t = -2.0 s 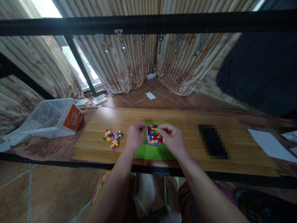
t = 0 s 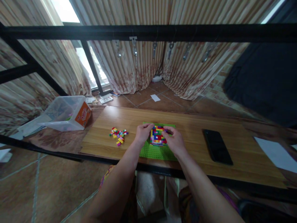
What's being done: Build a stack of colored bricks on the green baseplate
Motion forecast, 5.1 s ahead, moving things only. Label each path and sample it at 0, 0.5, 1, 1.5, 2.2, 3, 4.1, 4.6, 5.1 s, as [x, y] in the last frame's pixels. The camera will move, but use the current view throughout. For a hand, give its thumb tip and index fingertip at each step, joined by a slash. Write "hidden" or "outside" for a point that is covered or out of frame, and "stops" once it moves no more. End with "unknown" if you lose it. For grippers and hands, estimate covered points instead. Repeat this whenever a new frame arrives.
small white brick: hidden hidden hidden hidden [148, 127] [158, 127] [166, 124] stops
left hand: [155, 124]/[156, 127] [152, 125]/[155, 129] [125, 133]/[127, 128] [126, 135]/[129, 134] [150, 126]/[149, 123] [159, 129]/[158, 129] [148, 129]/[152, 129] [151, 130]/[155, 129] [150, 129]/[153, 126]
right hand: [162, 131]/[162, 128] [163, 132]/[163, 128] [163, 131]/[163, 129] [163, 131]/[162, 129] [159, 128]/[156, 126] [159, 128]/[155, 127] [166, 124]/[165, 124] stops

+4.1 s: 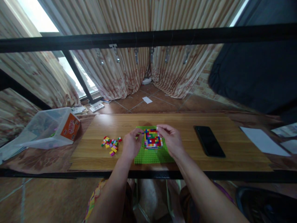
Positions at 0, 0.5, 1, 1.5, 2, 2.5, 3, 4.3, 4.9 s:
small white brick: [157, 127] [157, 127] [157, 127] [157, 128] [156, 129] [155, 131] [149, 133] hidden hidden
left hand: [141, 135]/[145, 134] [145, 134]/[149, 133] [143, 134]/[146, 131] [145, 132]/[145, 130] [147, 132]/[147, 130] [140, 131]/[142, 129] [151, 135]/[151, 135] [145, 134]/[144, 134] [144, 134]/[144, 133]
right hand: [157, 128]/[156, 127] [156, 129]/[156, 128] [157, 129]/[156, 128] [156, 129]/[156, 129] [155, 130]/[155, 130] [154, 131]/[153, 131] [150, 135]/[146, 136] stops

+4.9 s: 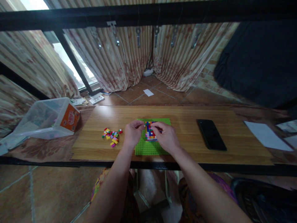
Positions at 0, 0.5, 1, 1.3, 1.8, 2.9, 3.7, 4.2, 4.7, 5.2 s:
small white brick with colored bricks attached: [120, 131] [120, 131] [120, 131] [120, 131] [120, 131] [120, 131] [121, 132] [133, 126] [148, 123] [150, 124]
left hand: [145, 126]/[145, 125] [145, 126]/[144, 124] [149, 124]/[148, 122] [150, 124]/[149, 122] [150, 125]/[149, 123] [147, 121]/[150, 125] [120, 135]/[123, 130] [132, 127]/[135, 125] [150, 126]/[148, 123] [152, 124]/[151, 126]
right hand: [152, 127]/[149, 128] [152, 127]/[149, 129] [159, 124]/[156, 123] [158, 127]/[156, 122] [158, 127]/[156, 122] [157, 128]/[157, 123] [157, 128]/[157, 123] [157, 125]/[156, 122] [150, 126]/[149, 125] [152, 126]/[150, 127]

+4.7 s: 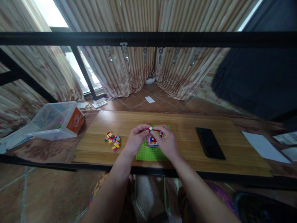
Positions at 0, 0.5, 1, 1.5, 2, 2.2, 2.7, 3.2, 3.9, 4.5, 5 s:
small white brick with colored bricks attached: [151, 129] [153, 130] [143, 128] [147, 134] [147, 134] hidden hidden hidden [147, 135] [149, 131] [151, 128]
left hand: [152, 131]/[150, 129] [155, 130]/[153, 131] [145, 128]/[145, 129] [145, 137]/[149, 136] [146, 138]/[151, 136] [146, 138]/[152, 137] [146, 138]/[150, 134] [146, 139]/[151, 134] [146, 136]/[149, 133] [149, 134]/[148, 126] [144, 134]/[145, 129]
right hand: [152, 131]/[151, 131] [154, 131]/[152, 133] [159, 129]/[156, 129] [151, 133]/[150, 134] [151, 132]/[149, 133] [151, 132]/[149, 133] [153, 131]/[152, 128] [152, 132]/[152, 128] [153, 128]/[152, 126] [148, 130]/[147, 132] [151, 129]/[150, 129]

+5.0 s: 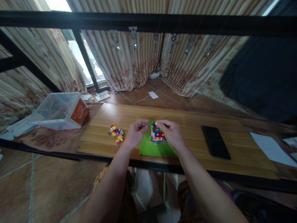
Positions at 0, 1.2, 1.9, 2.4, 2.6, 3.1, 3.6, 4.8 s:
left hand: [148, 128]/[150, 124] [148, 136]/[154, 132] [148, 137]/[155, 134] [148, 137]/[156, 135] [148, 137]/[155, 134] [149, 132]/[153, 132] stops

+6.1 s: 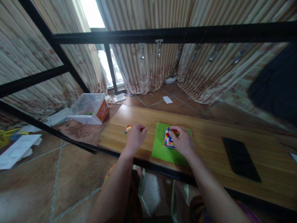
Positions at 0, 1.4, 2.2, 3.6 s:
yellow and magenta brick piece: hidden [133, 142] [162, 130] [173, 128]
left hand: [145, 130]/[147, 132] [135, 145]/[133, 145] [169, 133]/[164, 132] [175, 129]/[172, 129]
right hand: [169, 131]/[169, 130] [177, 128]/[174, 127] [180, 125]/[176, 125] [172, 129]/[170, 131]

